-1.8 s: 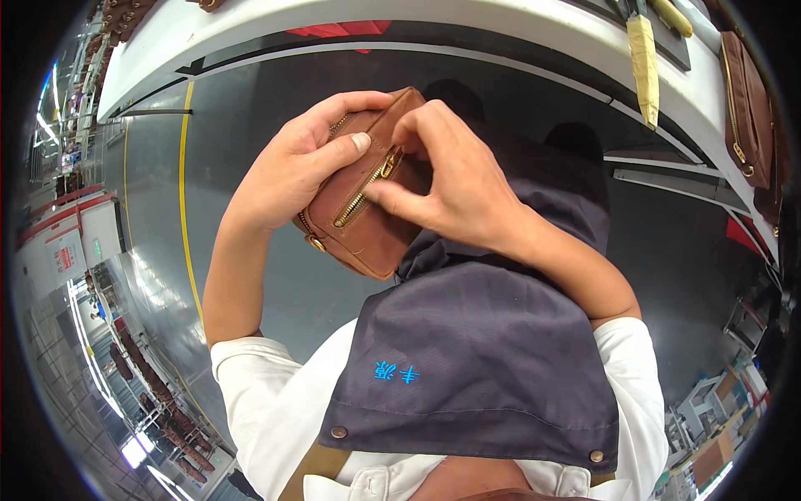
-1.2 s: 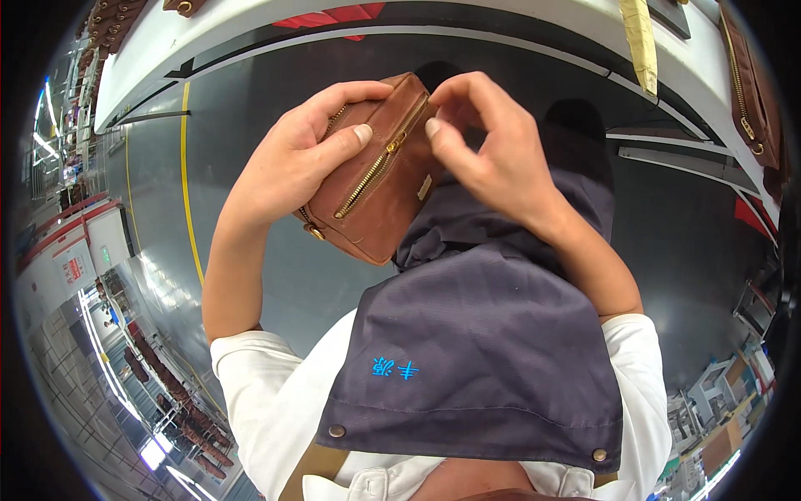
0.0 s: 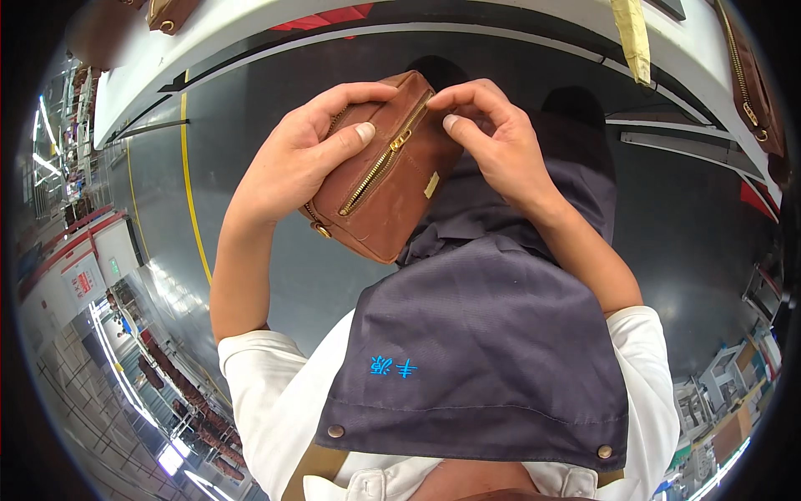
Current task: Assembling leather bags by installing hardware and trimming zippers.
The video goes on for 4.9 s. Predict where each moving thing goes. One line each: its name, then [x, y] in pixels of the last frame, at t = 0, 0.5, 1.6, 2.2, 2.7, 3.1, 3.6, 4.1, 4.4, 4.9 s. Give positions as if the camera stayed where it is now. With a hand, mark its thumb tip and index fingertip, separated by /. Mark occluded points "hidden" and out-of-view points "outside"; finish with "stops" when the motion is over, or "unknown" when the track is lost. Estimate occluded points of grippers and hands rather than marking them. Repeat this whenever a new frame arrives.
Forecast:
brown leather zip pouch: [380, 170] [387, 169] [394, 183] [385, 197] [384, 164] [200, 13] outside outside outside outside
left hand: [373, 127]/[392, 96] [381, 130]/[399, 106] [376, 135]/[398, 128] [361, 82]/[391, 99] [336, 150]/[358, 116] unknown
right hand: [446, 122]/[429, 112] [446, 129]/[435, 122] [439, 111]/[423, 90] [422, 130]/[400, 147] [452, 107]/[432, 100] [464, 132]/[452, 136] [507, 157]/[493, 147] unknown

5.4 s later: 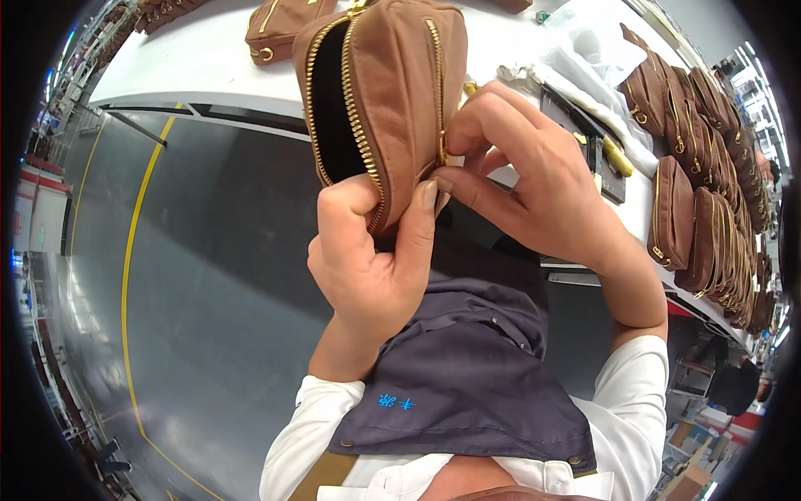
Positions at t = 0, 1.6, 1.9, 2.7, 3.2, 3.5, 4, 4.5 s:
brown leather zip pouch: [386, 106] [440, 276] [404, 299] [344, 270] [400, 245] [464, 183] [454, 85] [463, 71]
left hand: [428, 190]/[386, 191] [435, 309]/[405, 240] [429, 325]/[410, 300] [393, 287]/[376, 277] [431, 267]/[412, 250] [471, 224]/[453, 197] [466, 134]/[440, 116] [461, 130]/[448, 87]
right hand: [447, 174]/[445, 129] [470, 285]/[470, 284] [456, 316]/[454, 304] [424, 271]/[409, 260] [456, 264]/[451, 241] [504, 214]/[502, 197] [499, 128]/[499, 105] [550, 121]/[549, 96]

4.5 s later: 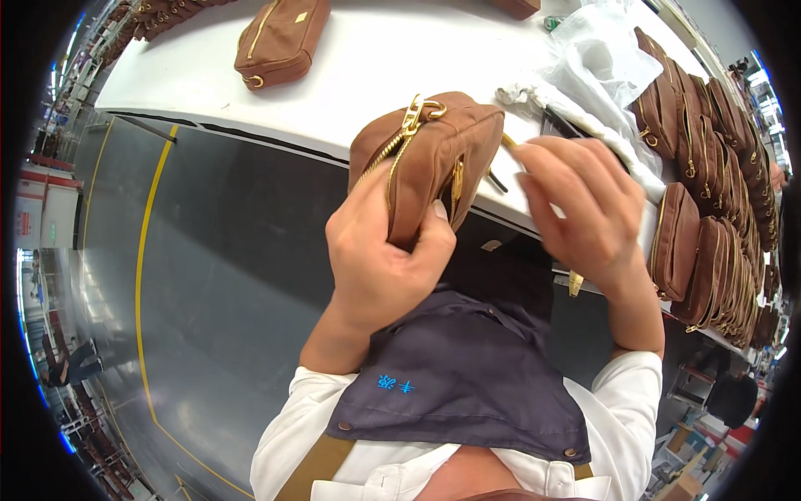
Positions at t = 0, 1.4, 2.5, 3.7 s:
brown leather zip pouch: [425, 160] [308, 24] stops
brown leather zip pouch: [676, 240] [692, 226] [446, 310] [458, 279]
left hand: [438, 193]/[424, 149] [391, 121]/[402, 95] [431, 268]/[427, 262] [449, 265]/[451, 250]
right hand: [538, 175]/[536, 155] [699, 247]/[705, 236] [441, 325]/[429, 307] [621, 219]/[613, 212]

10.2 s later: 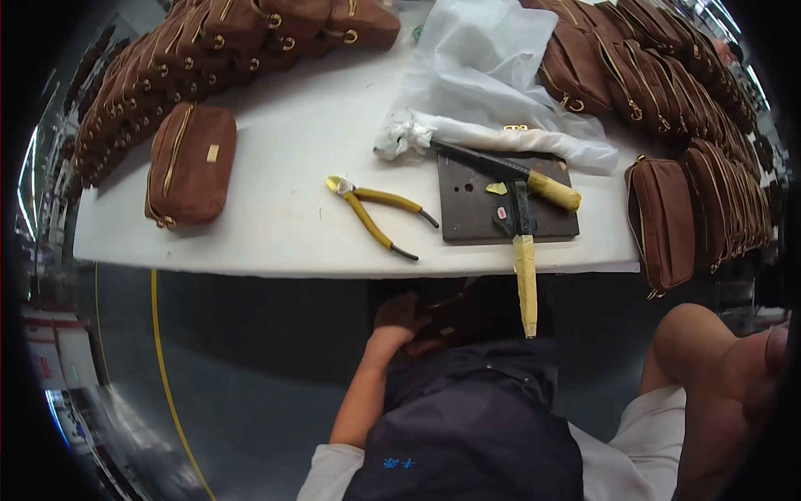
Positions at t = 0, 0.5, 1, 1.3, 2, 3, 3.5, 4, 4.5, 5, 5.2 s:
brown leather zip pouch: [441, 323] [442, 316] [418, 333] [426, 334] [443, 349] [427, 343] [433, 342] [432, 344] [433, 346] [438, 352] [439, 352]
small gold zipper pull tab: hidden hidden hidden hidden [567, 188] [547, 214] [542, 212] [546, 215] stops
left hand: [430, 320]/[417, 303] [428, 316]/[415, 298] [412, 339]/[401, 317] [425, 328]/[409, 324] [442, 347]/[432, 329] [439, 340]/[430, 323] [461, 339]/[457, 327] [454, 342]/[456, 333] [463, 341]/[466, 329] [476, 346]/[477, 337] [475, 347]/[478, 339]

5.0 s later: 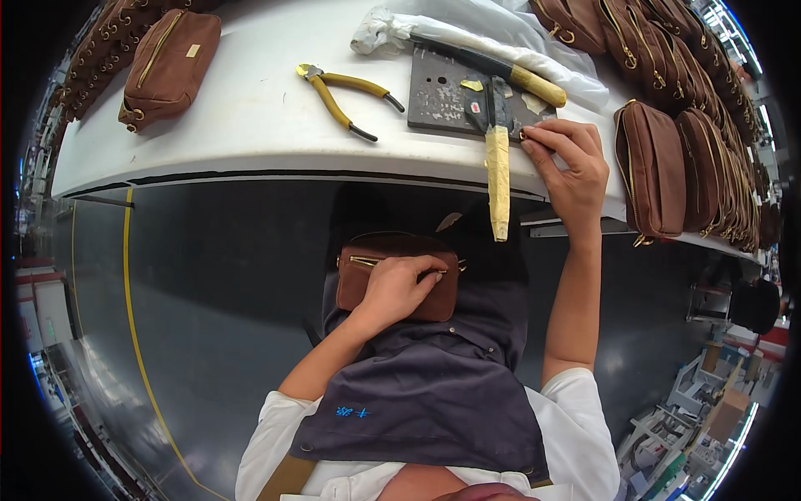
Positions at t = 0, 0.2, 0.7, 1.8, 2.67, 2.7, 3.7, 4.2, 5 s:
brown leather zip pouch: [397, 278] [398, 279] [394, 275] [398, 267] [394, 269] [393, 270] [366, 277] [416, 281] [488, 251]
small gold zipper pull tab: [523, 134] [522, 133] [533, 135] [540, 131] [531, 141] [534, 146] [419, 269] hidden hidden
left hand: [439, 275]/[442, 267] [438, 277]/[442, 269] [430, 268]/[434, 258] [431, 260]/[435, 251] [432, 265]/[436, 257] [430, 266]/[434, 258] [417, 276]/[418, 266] [456, 312]/[457, 304] [490, 254]/[493, 243]
right hand: [528, 143]/[530, 127] [532, 141]/[532, 126] [540, 131]/[540, 120] [546, 135]/[543, 122] [536, 153]/[539, 132] [535, 160]/[538, 142] [427, 269]/[427, 262] [452, 277]/[449, 253] [518, 233]/[517, 227]

